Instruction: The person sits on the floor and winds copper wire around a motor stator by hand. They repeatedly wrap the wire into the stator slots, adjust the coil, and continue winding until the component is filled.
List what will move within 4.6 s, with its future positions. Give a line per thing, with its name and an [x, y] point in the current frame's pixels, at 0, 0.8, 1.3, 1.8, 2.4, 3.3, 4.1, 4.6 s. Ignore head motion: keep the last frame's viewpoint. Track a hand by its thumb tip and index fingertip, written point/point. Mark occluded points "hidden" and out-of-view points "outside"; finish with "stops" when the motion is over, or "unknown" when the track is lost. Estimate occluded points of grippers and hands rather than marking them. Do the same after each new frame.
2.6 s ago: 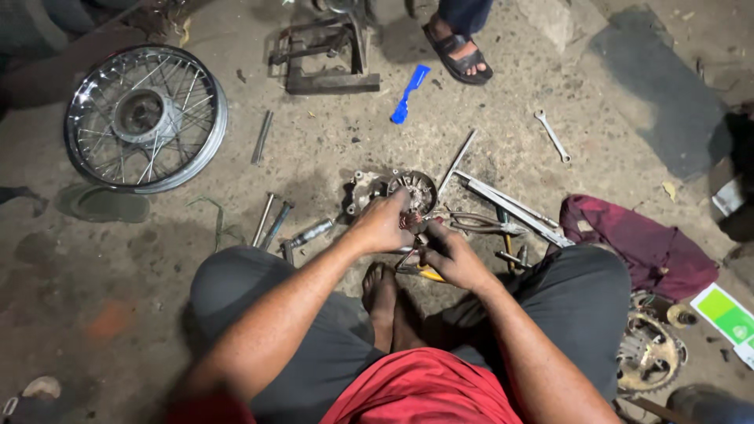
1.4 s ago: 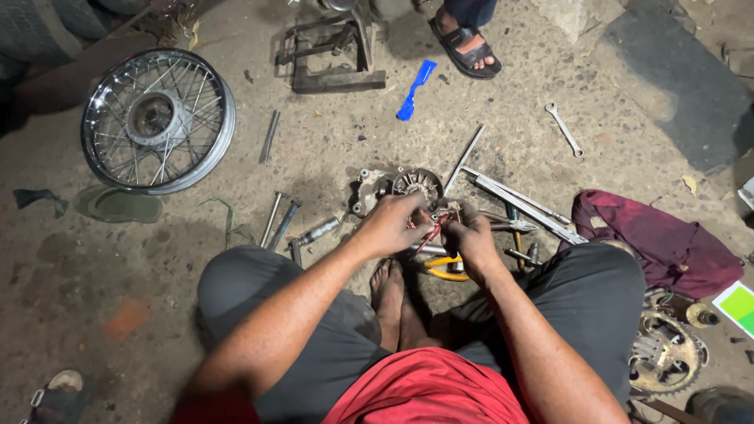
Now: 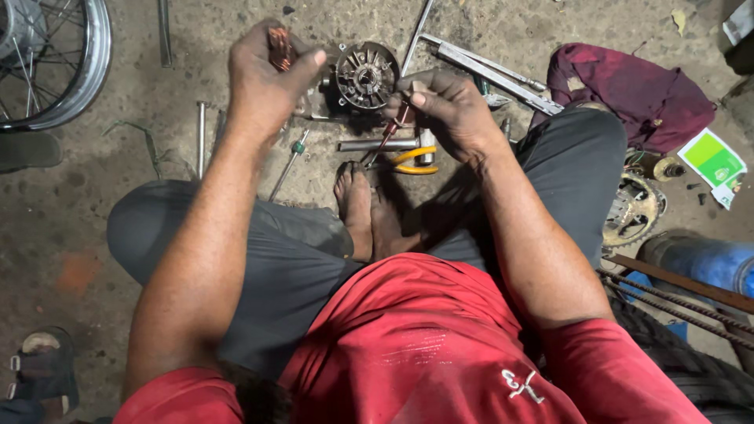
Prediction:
bundle of copper wire: [279, 47] [255, 37] [249, 6] [332, 55] [373, 79] [337, 57] [309, 51] [284, 38]
small copper-wound stator coil bobbin: [409, 101] [422, 110] [410, 119] [398, 128] [399, 111] [420, 85] [422, 91] [436, 93]
left hand: [323, 57]/[305, 55] [297, 45]/[278, 48] [259, 38]/[249, 15] [358, 97]/[349, 58] [374, 99]/[372, 59] [350, 81]/[336, 51] [324, 67]/[312, 39] [302, 54]/[286, 28]
right hand: [412, 97]/[402, 84] [431, 95]/[414, 78] [407, 119]/[406, 113] [397, 123]/[407, 114] [393, 108]/[387, 101] [413, 99]/[409, 77] [428, 102]/[418, 71] [418, 92]/[430, 74]

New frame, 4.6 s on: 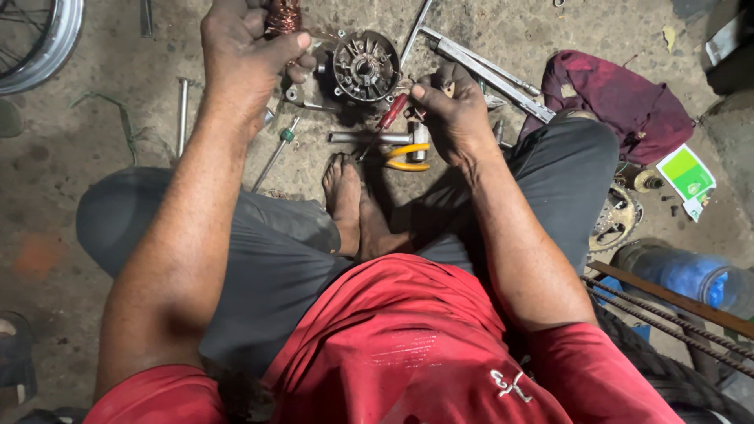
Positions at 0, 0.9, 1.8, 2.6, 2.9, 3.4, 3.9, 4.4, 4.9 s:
bundle of copper wire: [283, 16] hidden [289, 9] [353, 43] [400, 123] [351, 46] [372, 90] [381, 156] [408, 76]
small copper-wound stator coil bobbin: [438, 92] [427, 90] [410, 138] [375, 141] [374, 144] [371, 150] [368, 141] [367, 117] [366, 91]
left hand: [301, 36]/[285, 5] outside [301, 29]/outside [358, 86]/[344, 52] [367, 135]/[373, 101] [340, 89]/[337, 52] [364, 107]/[363, 80] [370, 153]/[380, 116] [387, 111]/[386, 92]
right hand: [420, 89]/[433, 72] [425, 91]/[421, 54] [404, 121]/[396, 120] [392, 136]/[383, 126] [391, 138]/[387, 123] [380, 143]/[380, 130] [378, 146]/[376, 135] [392, 124]/[393, 98] [415, 76]/[411, 68]

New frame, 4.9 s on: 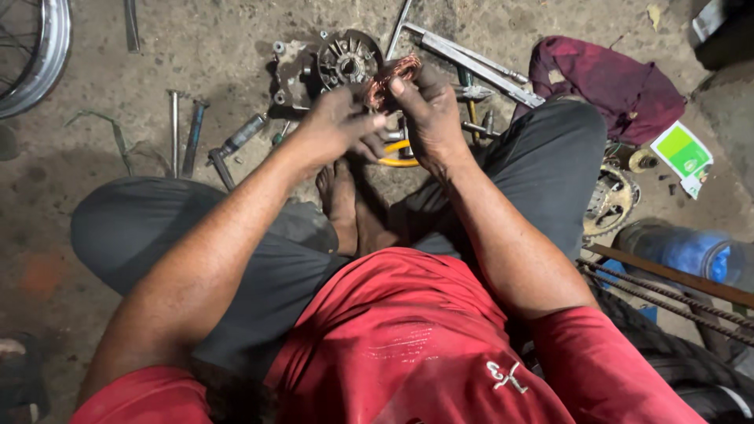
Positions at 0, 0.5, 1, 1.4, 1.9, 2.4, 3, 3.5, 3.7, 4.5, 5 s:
bundle of copper wire: [392, 80] [402, 80] [432, 78] [450, 65] [512, 41] [540, 40] [542, 36] [386, 98] [360, 102] [370, 103] [355, 134]
small copper-wound stator coil bobbin: [354, 98] [351, 72] [335, 59] [298, 39] [307, 118] [239, 55] [243, 111] hidden hidden hidden hidden
left hand: [376, 115]/[375, 97] [331, 71]/[342, 78] [321, 51]/[330, 73] [290, 40]/[307, 61] [289, 78]/[294, 95] [229, 60]/[246, 69] [254, 111]/[228, 109] [384, 105]/[376, 75] [355, 98]/[359, 101] [355, 85]/[344, 83] [356, 89]/[342, 87]
right hand: [398, 79]/[394, 73] [418, 95]/[404, 81] [418, 76]/[426, 60] [432, 64]/[445, 54] [481, 37]/[494, 34] [520, 22]/[527, 27] [524, 30]/[529, 29] [386, 121]/[392, 89] [367, 144]/[357, 134] [353, 130]/[350, 114] [367, 119]/[374, 125]

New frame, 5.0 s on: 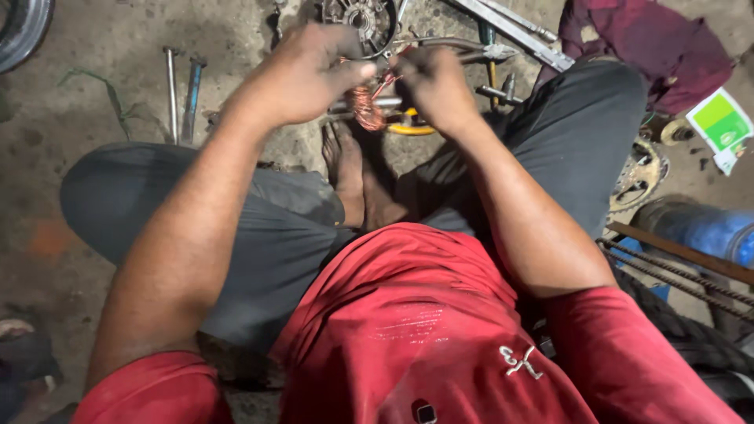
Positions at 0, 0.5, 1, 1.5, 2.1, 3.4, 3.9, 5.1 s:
bundle of copper wire: [366, 106] [347, 68] [375, 59] [337, 67] [310, 54] outside [330, 98] hidden
left hand: [368, 55]/[352, 52] [356, 38]/[338, 28] [356, 32]/[349, 38] [328, 49]/[325, 54] [316, 28]/[299, 35] outside [308, 103]/[301, 67] [349, 7]/[358, 22]
right hand: [380, 88]/[386, 95] [369, 97]/[370, 86] [351, 102]/[348, 85] [353, 67]/[356, 60] [323, 67]/[327, 59] [330, 51]/[332, 36] [331, 44]/[330, 28] [380, 66]/[374, 32]

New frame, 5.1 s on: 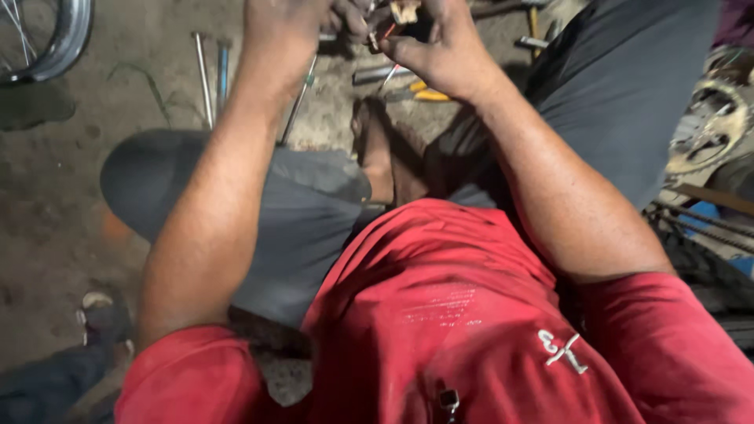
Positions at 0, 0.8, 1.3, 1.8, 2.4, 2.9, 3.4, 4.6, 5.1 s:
bundle of copper wire: hidden outside hidden hidden hidden outside outside outside [343, 38]
small copper-wound stator coil bobbin: [397, 19] [352, 48] [363, 60] [375, 18] [363, 39] [389, 61] [376, 60] hidden hidden
left hand: outside/[352, 1] outside outside outside outside outside outside [323, 0]/outside [345, 68]/[327, 9]
right hand: [382, 47]/[372, 9] outside/[392, 26] [352, 88]/[363, 66] [378, 29]/[372, 19] [369, 41]/[370, 25] [392, 28]/[397, 42] [361, 63]/[357, 26] [386, 49]/[396, 48] [393, 62]/[383, 41]

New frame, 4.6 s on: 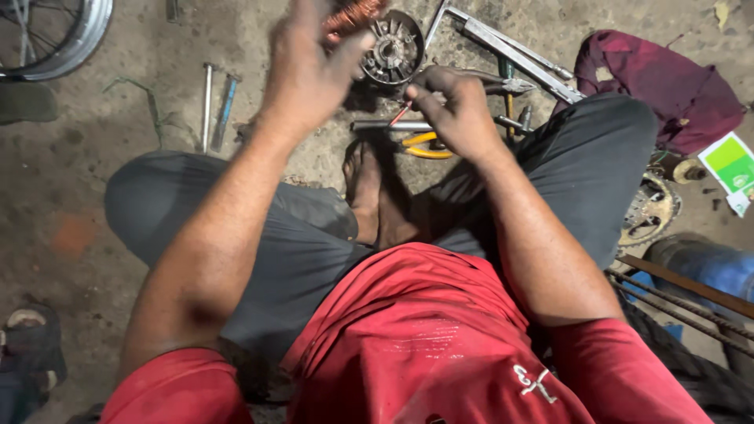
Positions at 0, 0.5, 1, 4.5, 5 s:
bundle of copper wire: [353, 18] [381, 80] [382, 52] hidden [428, 146]
left hand: [366, 46]/outside [377, 105]/[372, 55] [378, 90]/[385, 40] unknown
right hand: [407, 95]/[413, 96] [414, 107]/[407, 89] [387, 119]/[384, 100] [408, 103]/[399, 87] [585, 48]/[586, 30]

